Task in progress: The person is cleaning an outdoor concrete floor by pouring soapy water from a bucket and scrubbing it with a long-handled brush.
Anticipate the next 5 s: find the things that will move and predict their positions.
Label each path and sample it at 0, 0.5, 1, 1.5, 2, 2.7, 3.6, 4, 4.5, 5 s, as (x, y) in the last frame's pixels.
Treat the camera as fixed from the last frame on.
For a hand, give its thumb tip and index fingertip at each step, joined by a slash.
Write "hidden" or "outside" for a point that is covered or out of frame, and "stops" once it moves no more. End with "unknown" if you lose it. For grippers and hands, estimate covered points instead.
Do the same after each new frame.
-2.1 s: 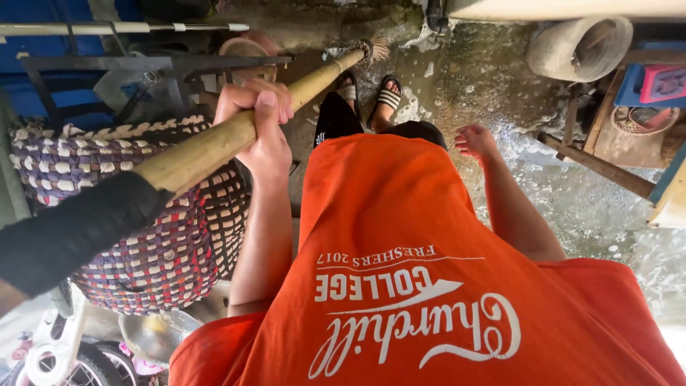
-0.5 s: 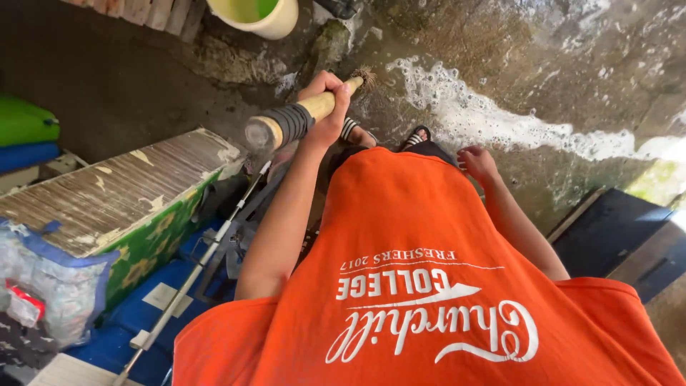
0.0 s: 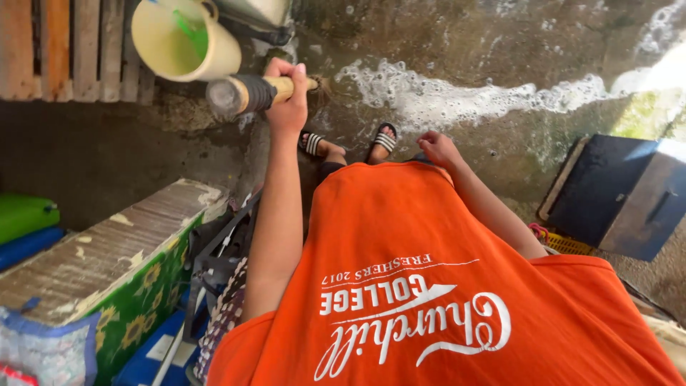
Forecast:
long-handled bamboo broom: (281, 89) (310, 93) (339, 98) (432, 144) (439, 145) (401, 141) (503, 172) (572, 181) (617, 180) (550, 175)
left hand: (299, 66)/(295, 81) (331, 71)/(327, 85) (366, 86)/(360, 93) (433, 146)/(425, 142) (435, 174)/(440, 162) (401, 157)/(390, 153) (452, 194)/(460, 185) (536, 202)/(535, 195) (550, 207)/(546, 198) (496, 187)/(489, 178)
right hand: (421, 141)/(418, 144) (441, 159)/(439, 159) (436, 154)/(437, 144) (477, 221)/(491, 219) (465, 201)/(468, 210) (466, 210)/(458, 219) (629, 277)/(615, 283) (651, 257)/(643, 269) outside outside/(677, 234)

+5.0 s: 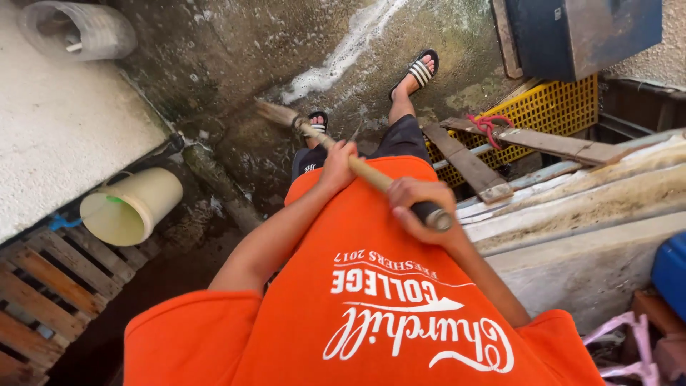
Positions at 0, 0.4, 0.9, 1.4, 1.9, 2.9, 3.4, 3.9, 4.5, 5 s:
long-handled bamboo broom: (349, 161) outside (537, 33) outside outside outside hidden hidden hidden hidden
left hand: (365, 159)/(354, 155) (587, 23)/(568, 20) (499, 73)/(482, 78) outside outside outside outside outside outside unknown
right hand: (392, 207)/(399, 218) outside outside outside outside unknown

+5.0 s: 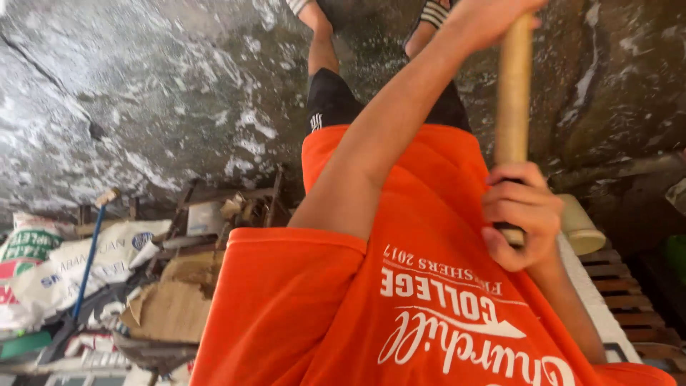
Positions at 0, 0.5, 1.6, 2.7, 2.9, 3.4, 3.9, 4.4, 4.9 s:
long-handled bamboo broom: (518, 38) (241, 71) (17, 140) (10, 168) outside outside outside outside outside
right hand: (486, 229)/(488, 230) (336, 313)/(350, 304) (23, 281)/(38, 281) outside outside outside outside outside outside

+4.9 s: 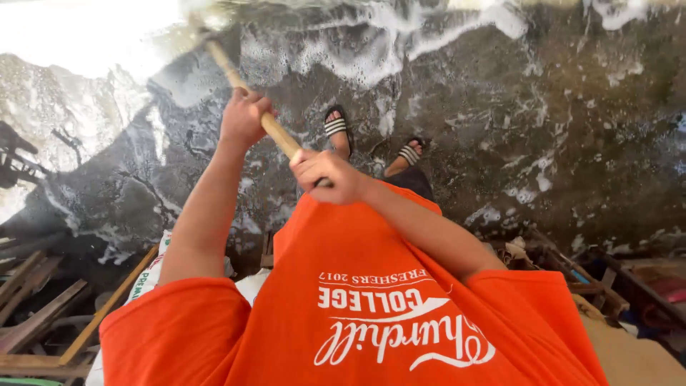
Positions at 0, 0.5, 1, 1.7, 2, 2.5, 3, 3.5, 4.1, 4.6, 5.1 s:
long-handled bamboo broom: (257, 112) (390, 162) (305, 95) (65, 115) (120, 168) (84, 143) outside outside outside outside outside
left hand: (279, 115)/(269, 114) (427, 181)/(411, 165) (344, 113)/(338, 109) (143, 126)/(130, 111) (185, 189)/(183, 170) (173, 148)/(168, 145) outside outside outside (18, 132)/(5, 128) outside
right hand: (306, 194)/(317, 198) (415, 306)/(427, 315) (263, 186)/(278, 194) (73, 198)/(96, 205) (119, 285)/(143, 290) (6, 237)/(7, 246) outside outside outside outside outside

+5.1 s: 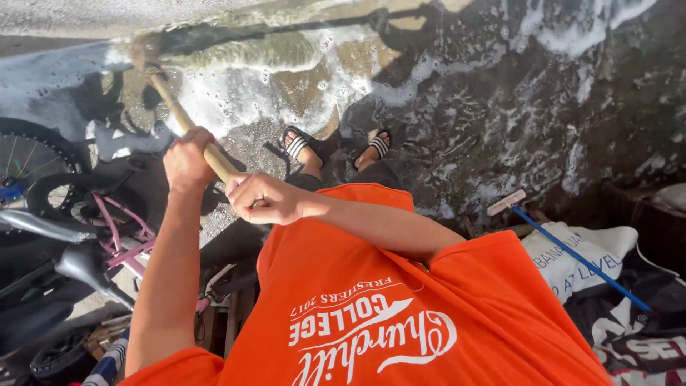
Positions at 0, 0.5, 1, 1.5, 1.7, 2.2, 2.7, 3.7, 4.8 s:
long-handled bamboo broom: (202, 145) (387, 168) (314, 114) outside outside (208, 157) (75, 120) outside outside
left hand: (220, 146)/(215, 146) (404, 176)/(389, 167) (342, 122)/(345, 118) (55, 168)/(58, 167) (45, 174)/(44, 161) (275, 154)/(275, 147) (160, 116)/(159, 117) (2, 171)/(13, 166) outside
right hand: (247, 217)/(267, 227) (464, 299)/(468, 304) (303, 196)/(313, 209) (5, 240)/(35, 242) (71, 196)/(94, 205) (168, 287)/(234, 304) outside/(7, 213) outside outside

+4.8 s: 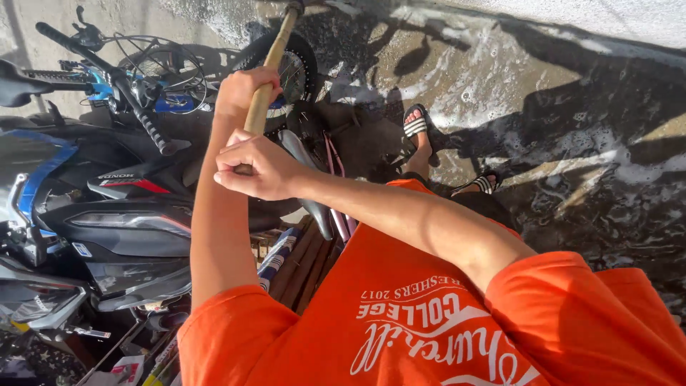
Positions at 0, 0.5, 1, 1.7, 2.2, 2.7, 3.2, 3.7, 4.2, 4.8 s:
long-handled bamboo broom: (265, 84) (305, 87) (630, 273) outside outside outside outside outside outside outside
left hand: (278, 86)/(274, 87) (308, 91)/(302, 91) (586, 245)/(586, 244) outside outside outside outside outside outside outside
right hand: (217, 171)/(247, 179) (396, 169)/(404, 187) outside outside outside outside outside outside outside outside

